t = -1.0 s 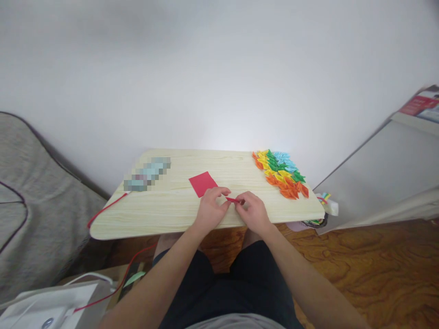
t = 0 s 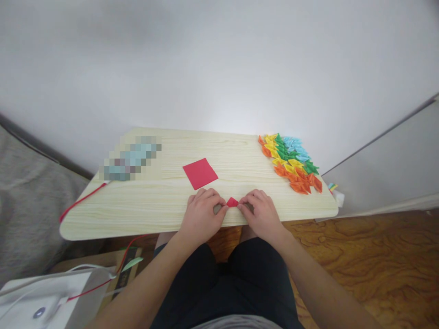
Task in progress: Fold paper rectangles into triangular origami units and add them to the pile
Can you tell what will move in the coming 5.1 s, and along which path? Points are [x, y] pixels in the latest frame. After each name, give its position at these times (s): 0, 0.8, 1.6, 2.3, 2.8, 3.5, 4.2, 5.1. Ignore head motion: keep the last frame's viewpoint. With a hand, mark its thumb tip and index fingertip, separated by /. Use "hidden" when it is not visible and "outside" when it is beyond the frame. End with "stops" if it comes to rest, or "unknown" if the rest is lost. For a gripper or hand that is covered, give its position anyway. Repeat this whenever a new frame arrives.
small folded red origami unit: [232, 202] [232, 202] [232, 203] [232, 202] [232, 203] [231, 188] [220, 93] [222, 81]
left hand: [227, 206]/[225, 209] [229, 202]/[223, 208] [228, 203]/[231, 202] [228, 204]/[230, 203] [226, 204]/[231, 199] [230, 190]/[233, 189] [222, 78]/[218, 96] [217, 63]/[217, 81]
right hand: [240, 205]/[240, 205] [238, 199]/[241, 206] [239, 201]/[240, 203] [237, 203]/[241, 205] [242, 203]/[239, 203] [237, 190]/[235, 192] [228, 86]/[227, 86] [225, 90]/[230, 71]

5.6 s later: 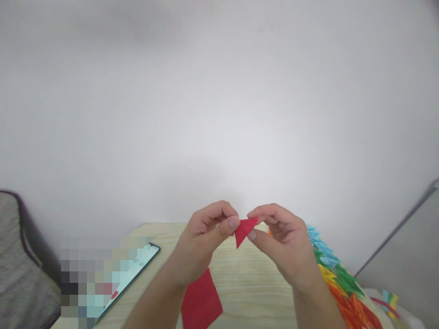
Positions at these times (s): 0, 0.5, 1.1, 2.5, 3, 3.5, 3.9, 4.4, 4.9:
small folded red origami unit: [244, 228] [249, 226] [248, 211] [242, 214] [244, 217] [244, 222] [242, 223] [241, 225] [242, 228]
left hand: [239, 218]/[237, 232] [243, 216]/[240, 227] [246, 218]/[244, 213] [239, 221]/[240, 210] [238, 219]/[241, 218] [239, 222]/[241, 223] [237, 224]/[241, 226] [233, 225]/[238, 230] [235, 226]/[239, 232]
right hand: [248, 230]/[249, 217] [249, 221]/[250, 214] [253, 213]/[249, 214] [248, 220]/[237, 213] [245, 221]/[238, 216] [246, 223]/[243, 220] [246, 225]/[244, 224] stops

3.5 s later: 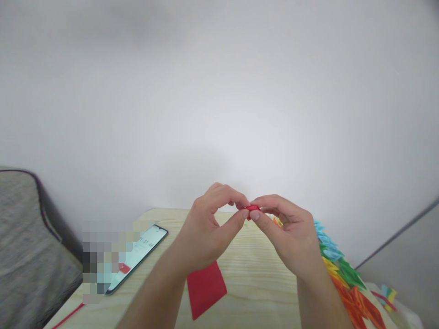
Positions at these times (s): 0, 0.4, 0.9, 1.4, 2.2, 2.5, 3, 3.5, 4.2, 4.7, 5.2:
small folded red origami unit: [252, 210] [250, 212] [249, 214] [249, 216] [251, 209] [250, 218] [247, 222] [252, 208] [250, 201] stops
left hand: [247, 210]/[250, 211] [245, 212]/[249, 214] [240, 213]/[246, 218] [242, 214]/[247, 220] [243, 204]/[243, 205] [247, 211]/[245, 213] [246, 207]/[246, 207] [245, 204]/[246, 207] [244, 204]/[247, 205] [242, 201]/[247, 198] [244, 202]/[249, 199]
right hand: [254, 212]/[251, 208] [254, 214]/[252, 213] [252, 215]/[249, 215] [251, 215]/[250, 213] [258, 212]/[263, 209] [255, 214]/[262, 215] [251, 219]/[250, 222] [254, 207]/[252, 211] [249, 202]/[251, 215] stops

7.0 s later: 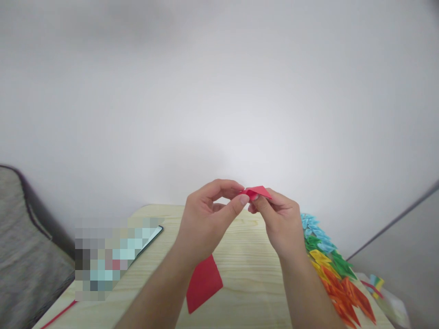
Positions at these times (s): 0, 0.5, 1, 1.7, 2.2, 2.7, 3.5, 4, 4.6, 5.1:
small folded red origami unit: [256, 193] [250, 196] [250, 197] [242, 197] [241, 204] [238, 202] [244, 203] [244, 199] [247, 204] [246, 205]
left hand: [248, 198]/[245, 191] [245, 195]/[244, 195] [246, 198]/[244, 185] [242, 206]/[242, 198] [237, 209]/[242, 204] [239, 208]/[244, 203] [241, 207]/[243, 208] [234, 205]/[241, 199] [235, 205]/[245, 202] [236, 207]/[245, 204]
right hand: [252, 195]/[245, 193] [252, 203]/[251, 187] [254, 195]/[252, 193] [252, 201]/[255, 184] [251, 211]/[243, 211] [250, 211]/[244, 212] [251, 207]/[250, 210] [249, 209]/[250, 198] [249, 204]/[249, 199] [251, 210]/[248, 210]

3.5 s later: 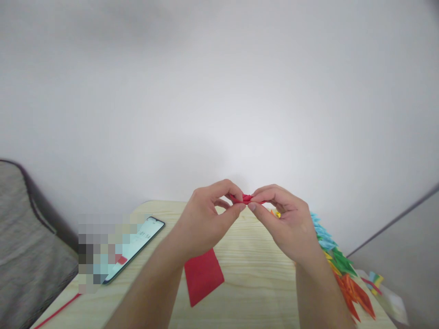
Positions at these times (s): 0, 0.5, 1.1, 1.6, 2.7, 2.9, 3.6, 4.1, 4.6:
small folded red origami unit: [247, 199] [246, 195] [249, 200] [249, 201] [256, 203] [259, 207] [253, 200] [250, 201] [249, 201]
left hand: [244, 203]/[245, 204] [237, 202]/[244, 195] [237, 202]/[248, 199] [238, 203]/[248, 200] [246, 206]/[257, 204] [249, 207]/[260, 207] [248, 199]/[247, 209] [244, 200]/[242, 210] [245, 201]/[242, 210]
right hand: [253, 204]/[253, 206] [252, 205]/[252, 194] [252, 201]/[251, 195] [254, 206]/[251, 206] [261, 200]/[258, 198] [259, 201]/[257, 199] [255, 197]/[256, 206] [254, 199]/[252, 209] [253, 199]/[252, 210]

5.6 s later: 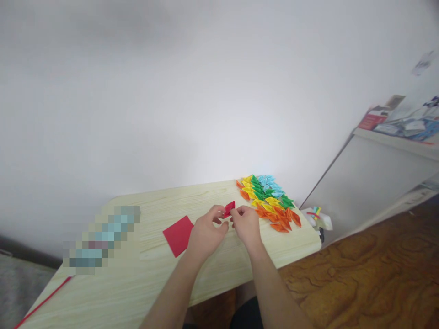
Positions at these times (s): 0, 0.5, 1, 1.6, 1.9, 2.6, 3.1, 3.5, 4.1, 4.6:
small folded red origami unit: [229, 209] [235, 207] [241, 207] [248, 207] stops
right hand: [234, 210]/[230, 217] [243, 211]/[242, 222] [250, 234]/[250, 240] [250, 233]/[249, 240] [221, 235]/[219, 236] [197, 241]/[195, 234] [195, 242]/[193, 236] [194, 239]/[193, 237] [195, 240]/[194, 237] [194, 239]/[192, 231]

